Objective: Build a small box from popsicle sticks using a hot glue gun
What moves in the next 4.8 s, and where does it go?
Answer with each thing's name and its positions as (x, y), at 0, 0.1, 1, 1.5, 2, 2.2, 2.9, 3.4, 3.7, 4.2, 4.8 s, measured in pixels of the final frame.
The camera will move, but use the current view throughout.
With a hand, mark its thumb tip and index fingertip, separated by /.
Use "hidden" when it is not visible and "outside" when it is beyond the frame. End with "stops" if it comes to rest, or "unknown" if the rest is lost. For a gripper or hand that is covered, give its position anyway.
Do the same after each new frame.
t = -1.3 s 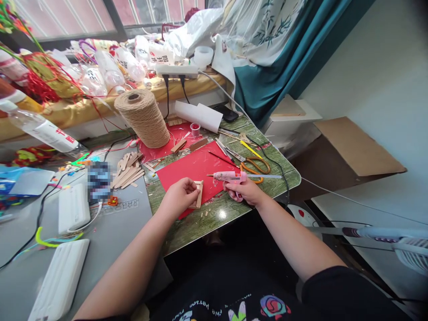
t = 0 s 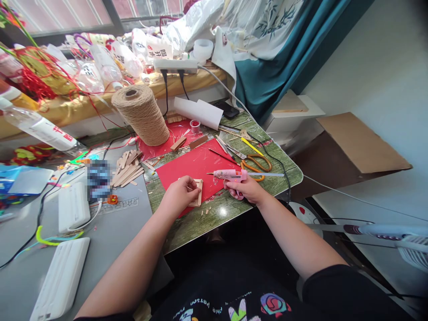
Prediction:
pink hot glue gun: (233, 177) (233, 176) (233, 176) (232, 176) (234, 171) (219, 174) (213, 176) stops
left hand: (199, 190)/(195, 190) (199, 190)/(195, 190) (202, 193)/(197, 191) (202, 193)/(198, 190) (201, 194)/(198, 190) (201, 192)/(198, 191) (203, 190)/(198, 192) (202, 198)/(197, 193) (194, 207)/(200, 202) (197, 206)/(198, 205) (196, 206)/(204, 193)
right hand: (225, 184)/(219, 177) (225, 184)/(220, 177) (226, 184)/(220, 178) (225, 184)/(220, 178) (225, 179)/(225, 177) (210, 183)/(206, 176) (206, 188)/(200, 173) stops

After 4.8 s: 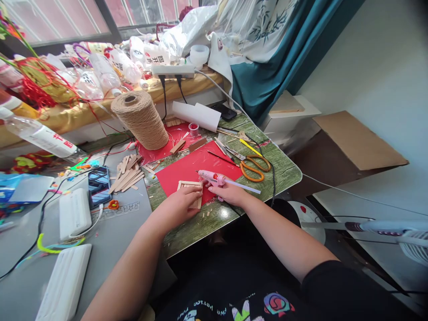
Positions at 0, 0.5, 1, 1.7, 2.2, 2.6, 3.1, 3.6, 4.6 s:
left hand: (197, 208)/(205, 195) (197, 207)/(205, 196) (199, 209)/(205, 195) (197, 203)/(196, 195) (180, 192)/(174, 196) (184, 186)/(185, 186) (184, 187)/(186, 187) (189, 195)/(186, 186) (130, 181)/(129, 178)
right hand: (208, 190)/(201, 177) (208, 191)/(202, 181) (210, 187)/(207, 185) (213, 185)/(212, 183) (210, 188)/(206, 186) (213, 185)/(212, 184) (211, 186)/(210, 184) (211, 186)/(209, 180) (212, 185)/(212, 184)

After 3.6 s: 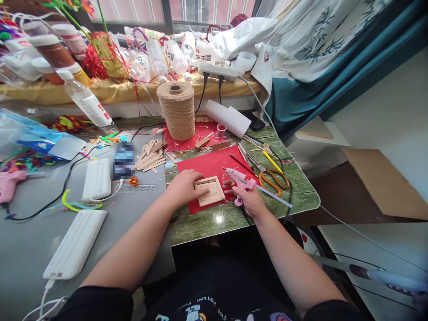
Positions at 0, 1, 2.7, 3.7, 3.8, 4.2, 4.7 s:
pink hot glue gun: (241, 179) (242, 179) (213, 185) stops
wooden popsicle stick: hidden (155, 158) (188, 192) stops
left hand: (206, 190)/(204, 181) (153, 162)/(153, 159) (192, 185)/(189, 186) stops
right hand: (232, 187)/(230, 181) (233, 187)/(232, 185) (207, 194)/(203, 186) (209, 194)/(209, 197) (209, 194)/(211, 197) (209, 194)/(211, 197) (208, 195)/(205, 190)

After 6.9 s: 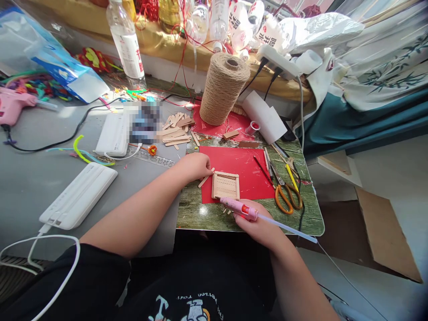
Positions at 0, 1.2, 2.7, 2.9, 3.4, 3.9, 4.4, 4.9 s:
pink hot glue gun: (241, 209) (252, 198) (260, 193) stops
wooden popsicle stick: (205, 179) (206, 171) (229, 174) stops
left hand: (211, 174)/(206, 175) (211, 165)/(207, 167) (217, 177)/(212, 175) (218, 177)/(213, 176) (218, 178)/(213, 176) (218, 188)/(212, 179) (218, 186)/(212, 180) (220, 184)/(211, 181)
right hand: (237, 218)/(231, 214) (239, 203)/(236, 192) (250, 195)/(245, 187) (250, 195)/(246, 186) (249, 195)/(246, 182) stops

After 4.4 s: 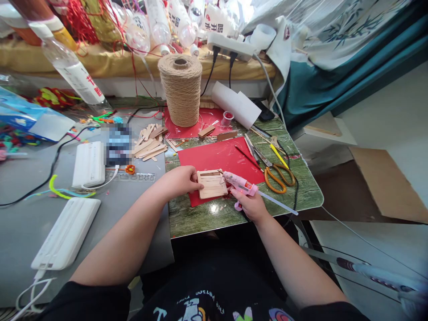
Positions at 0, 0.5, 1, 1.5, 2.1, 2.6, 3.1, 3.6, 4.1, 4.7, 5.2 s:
wooden popsicle stick: hidden hidden hidden hidden hidden hidden hidden hidden (160, 134) (197, 169) (196, 170)
left hand: (202, 188)/(194, 183) (202, 185)/(193, 184) (202, 180)/(192, 188) (202, 176)/(193, 184) (197, 192)/(191, 193) (199, 189)/(190, 194) (201, 188)/(190, 194) (162, 151)/(161, 147) (159, 146)/(159, 146) (201, 166)/(199, 166) (201, 168)/(198, 169)
right hand: (229, 189)/(227, 176) (230, 189)/(227, 175) (229, 188)/(226, 175) (232, 188)/(227, 174) (231, 188)/(226, 174) (230, 188)/(225, 174) (230, 188)/(225, 175) (235, 187)/(230, 176) (234, 186)/(234, 188) stops

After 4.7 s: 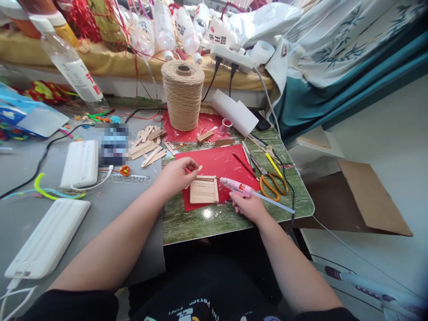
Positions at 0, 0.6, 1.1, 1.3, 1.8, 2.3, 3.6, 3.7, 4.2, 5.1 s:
pink hot glue gun: (238, 187) (237, 188) (238, 188) (237, 188) (243, 192) (244, 202) (244, 205) (244, 205) (258, 195) (249, 174)
wooden popsicle stick: (195, 174) (194, 175) (198, 170) (194, 158) (198, 181) (200, 189) (200, 188) (200, 188) (201, 186) (206, 183)
left hand: (199, 171)/(197, 171) (198, 173)/(195, 174) (201, 169)/(200, 168) (198, 161)/(198, 155) (205, 175)/(201, 177) (206, 185)/(204, 182) (206, 185)/(204, 183) (206, 185)/(204, 183) (206, 182)/(204, 181) (210, 177)/(203, 180)
right hand: (229, 192)/(227, 192) (229, 193)/(228, 195) (229, 194)/(228, 193) (229, 194)/(227, 195) (232, 198)/(229, 192) (239, 212)/(229, 201) (241, 215)/(232, 208) (241, 215)/(233, 209) (247, 200)/(241, 188) (256, 188)/(260, 187)

